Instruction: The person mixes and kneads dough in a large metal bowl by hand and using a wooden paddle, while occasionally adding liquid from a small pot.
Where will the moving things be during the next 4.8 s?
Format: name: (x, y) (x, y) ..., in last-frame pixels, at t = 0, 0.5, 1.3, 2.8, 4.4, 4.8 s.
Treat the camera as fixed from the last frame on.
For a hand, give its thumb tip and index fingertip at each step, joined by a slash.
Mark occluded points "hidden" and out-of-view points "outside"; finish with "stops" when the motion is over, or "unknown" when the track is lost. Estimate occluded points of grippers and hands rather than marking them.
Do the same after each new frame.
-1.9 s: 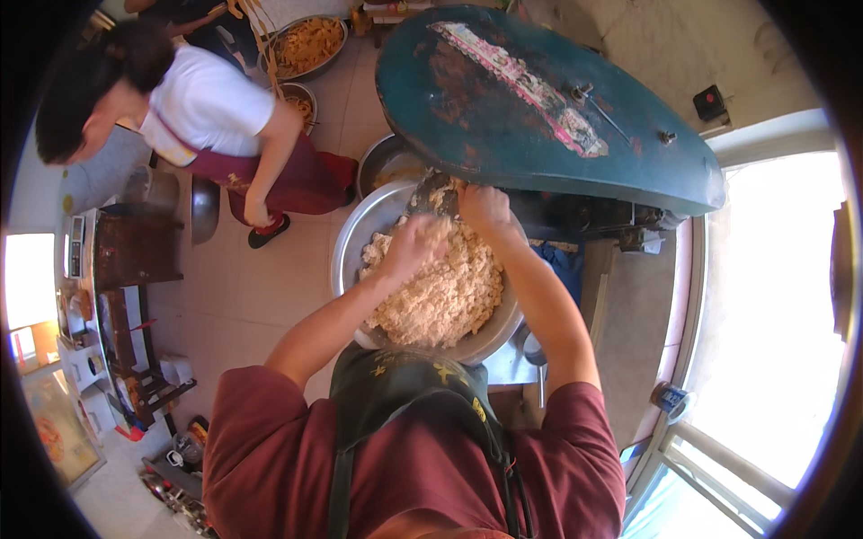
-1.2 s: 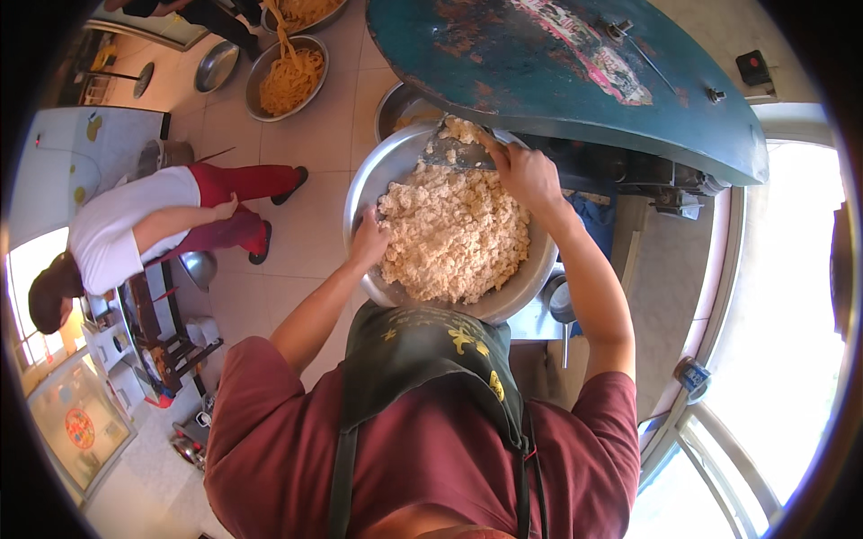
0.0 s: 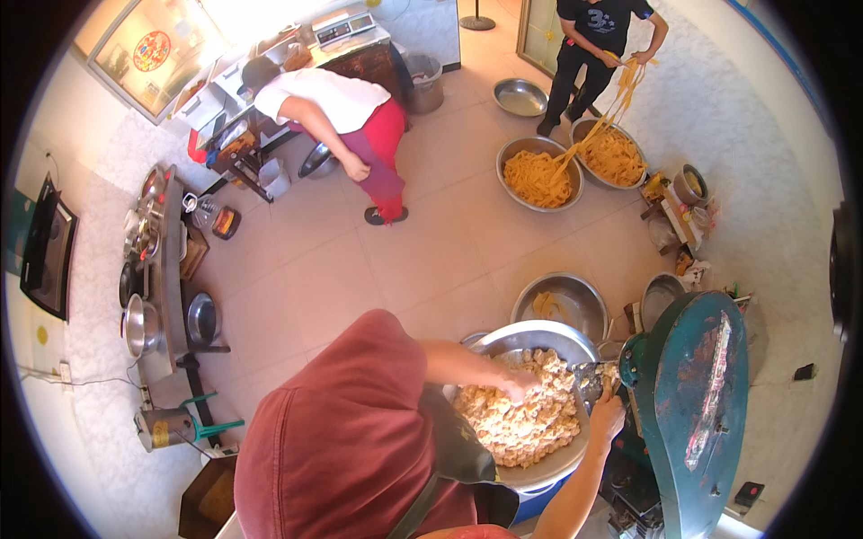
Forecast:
left hand: (517, 405)/(531, 394) (539, 424)/(563, 414) (524, 411)/(547, 402) (533, 400)/(563, 390) (516, 387)/(532, 375) (550, 373)/(565, 363)
right hand: (609, 389)/(606, 405) (606, 394)/(607, 406) (605, 391)/(604, 403) (604, 383)/(609, 383) (600, 398)/(604, 409) (605, 390)/(608, 402)

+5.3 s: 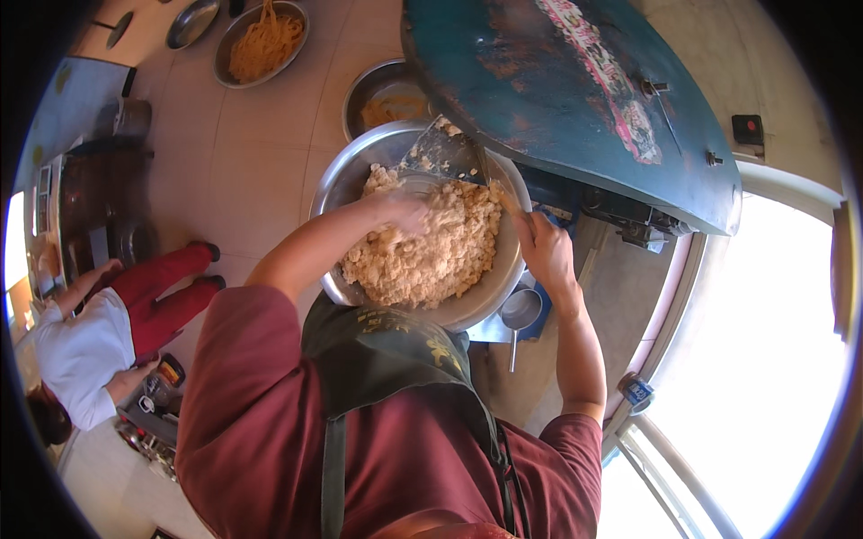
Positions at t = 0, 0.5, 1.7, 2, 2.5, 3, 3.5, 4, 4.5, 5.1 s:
wooden paddle: (510, 203) (517, 242) hidden hidden (453, 128) (472, 136) (463, 124) (487, 158) (482, 162) (461, 146)
crumbly pale dough: (423, 245) (422, 244) (416, 246) (416, 248) (417, 250) (412, 252) (409, 253) (412, 265) (418, 260) (415, 238)
left hand: (419, 242)/(412, 224) (465, 210)/(465, 179) (433, 196)/(429, 182) (418, 237)/(432, 215) (421, 226)/(445, 207) (439, 230)/(447, 203) (446, 229)/(450, 196) (464, 158)/(468, 127) (467, 150)/(468, 133) (393, 245)/(399, 227)
right hand: (519, 222)/(526, 226) (523, 265)/(528, 263) (461, 145)/(465, 143) (466, 147)/(466, 131) (453, 150)/(468, 157) (462, 142)/(477, 150) (461, 133)/(479, 141) (490, 167)/(502, 176) (486, 167)/(497, 175) (471, 152)/(485, 161)

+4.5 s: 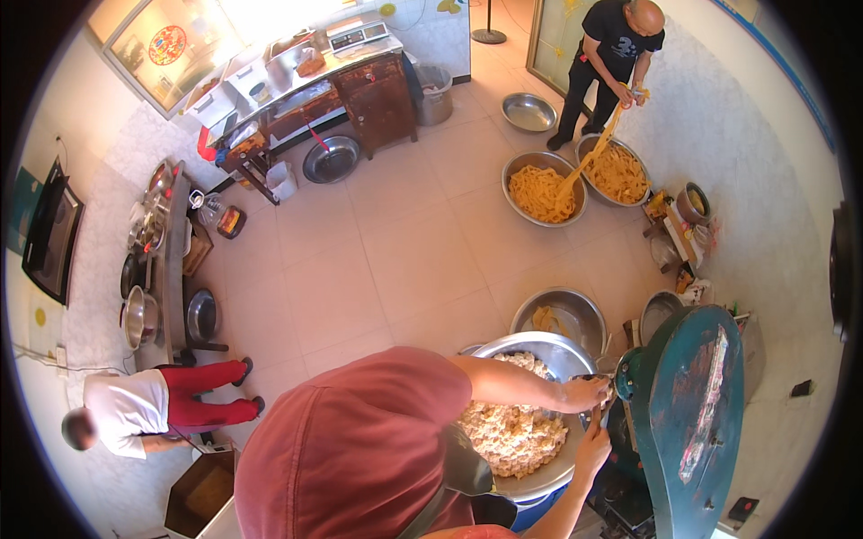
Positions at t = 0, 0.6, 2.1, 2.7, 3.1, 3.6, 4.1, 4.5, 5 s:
wooden paddle: (596, 418) (596, 399) (595, 446) (595, 443) (595, 441) (591, 452) (586, 399) (604, 389) (596, 403)
left hand: (591, 404)/(602, 396) (500, 405)/(514, 400) (583, 427)/(583, 422) (603, 422)/(602, 417) (594, 423)/(606, 413) (570, 421)/(603, 407) (551, 395)/(581, 380) (496, 377)/(515, 355) (506, 415)/(539, 407)
right hand: (597, 422)/(593, 432) (598, 407)/(596, 419) (588, 452)/(590, 454) (581, 457)/(584, 457) (583, 460)/(586, 459) (583, 459)/(583, 459) (588, 407)/(595, 401) (610, 392)/(614, 393) (597, 403)/(597, 411)

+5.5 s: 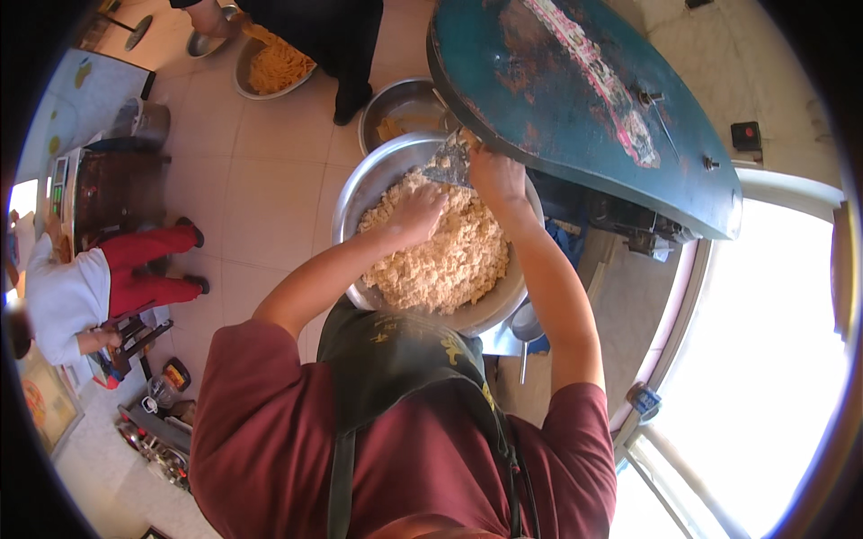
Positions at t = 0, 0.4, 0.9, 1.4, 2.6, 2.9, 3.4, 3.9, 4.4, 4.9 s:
wooden paddle: (472, 143) (482, 167) (481, 156) (480, 146) (480, 160) (511, 194) (507, 200) (512, 199) (504, 208) (512, 238)
left hand: (420, 219)/(443, 193) (459, 218)/(459, 213) (448, 215)/(448, 215) (467, 216)/(477, 190) (396, 235)/(381, 207) (405, 227)/(391, 197) (434, 240)/(439, 203) (432, 227)/(436, 200) (413, 228)/(416, 207) (415, 230)/(416, 206)
right hand: (481, 153)/(482, 147) (476, 169)/(490, 181) (457, 164)/(462, 155) (479, 158)/(496, 163) (485, 167)/(495, 176) (526, 206)/(531, 208) (524, 213)/(527, 209) (520, 203)/(524, 201) (515, 217)/(521, 216) (502, 249)/(509, 247)

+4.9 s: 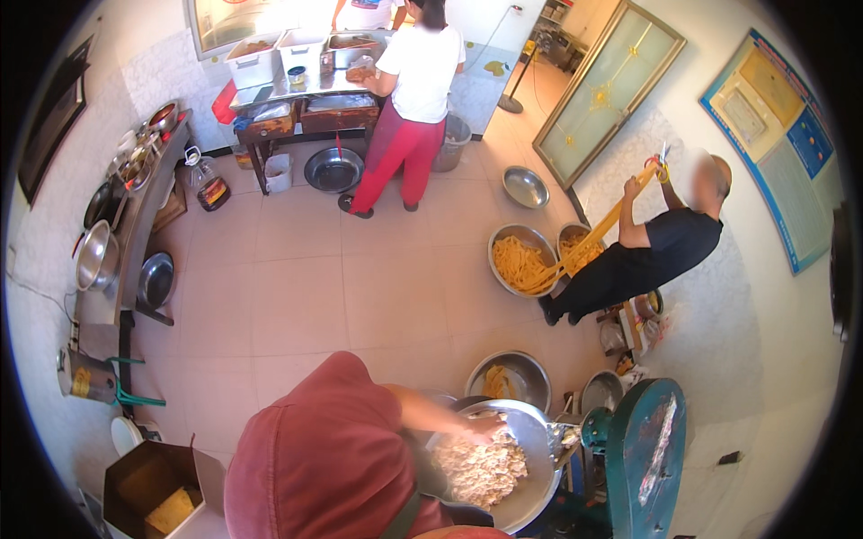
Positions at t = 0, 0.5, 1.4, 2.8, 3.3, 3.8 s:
wooden paddle: (503, 502) (487, 519) hidden (487, 507) (551, 455) (567, 451)
left hand: (489, 440)/(507, 432) (487, 424)/(490, 412) (501, 450)/(495, 443) (500, 452)/(498, 440) (452, 432)/(471, 442) (491, 452)/(493, 445)
right hand: (497, 500)/(496, 503) (485, 507)/(483, 510) (485, 507)/(482, 509) (482, 517)/(478, 517) (549, 468)/(547, 469) (564, 455)/(564, 458)

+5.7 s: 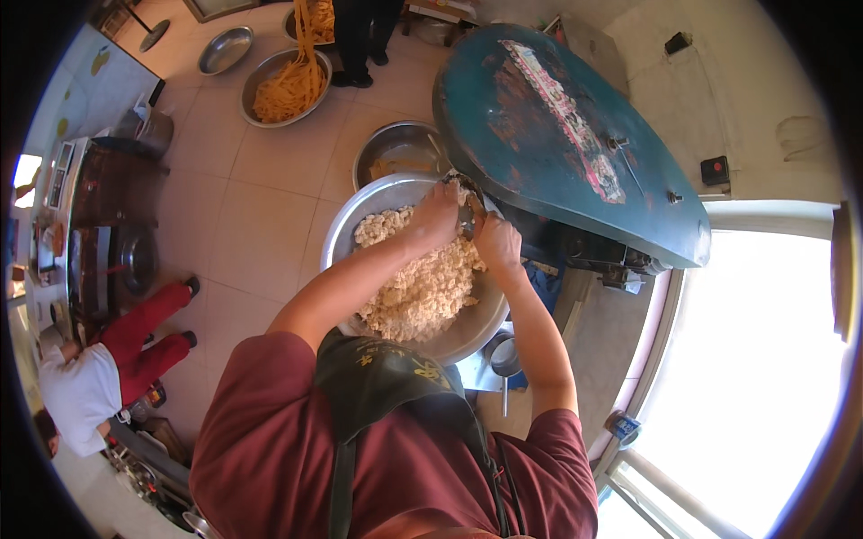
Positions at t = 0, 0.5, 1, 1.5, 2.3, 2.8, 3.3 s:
wooden paddle: (476, 206) (474, 210) (449, 195) (469, 192) (466, 186) (476, 215) (464, 188)
left hand: (447, 210)/(451, 184) (434, 217)/(442, 196) (399, 247)/(403, 239) (411, 249)/(424, 230) (435, 257)/(445, 230) (457, 199)/(461, 180) (403, 241)/(403, 225)
right hand: (479, 217)/(489, 220) (480, 220)/(485, 213) (462, 212)/(463, 201) (470, 194)/(484, 206) (462, 193)/(470, 197) (474, 216)/(487, 228) (466, 193)/(479, 203)

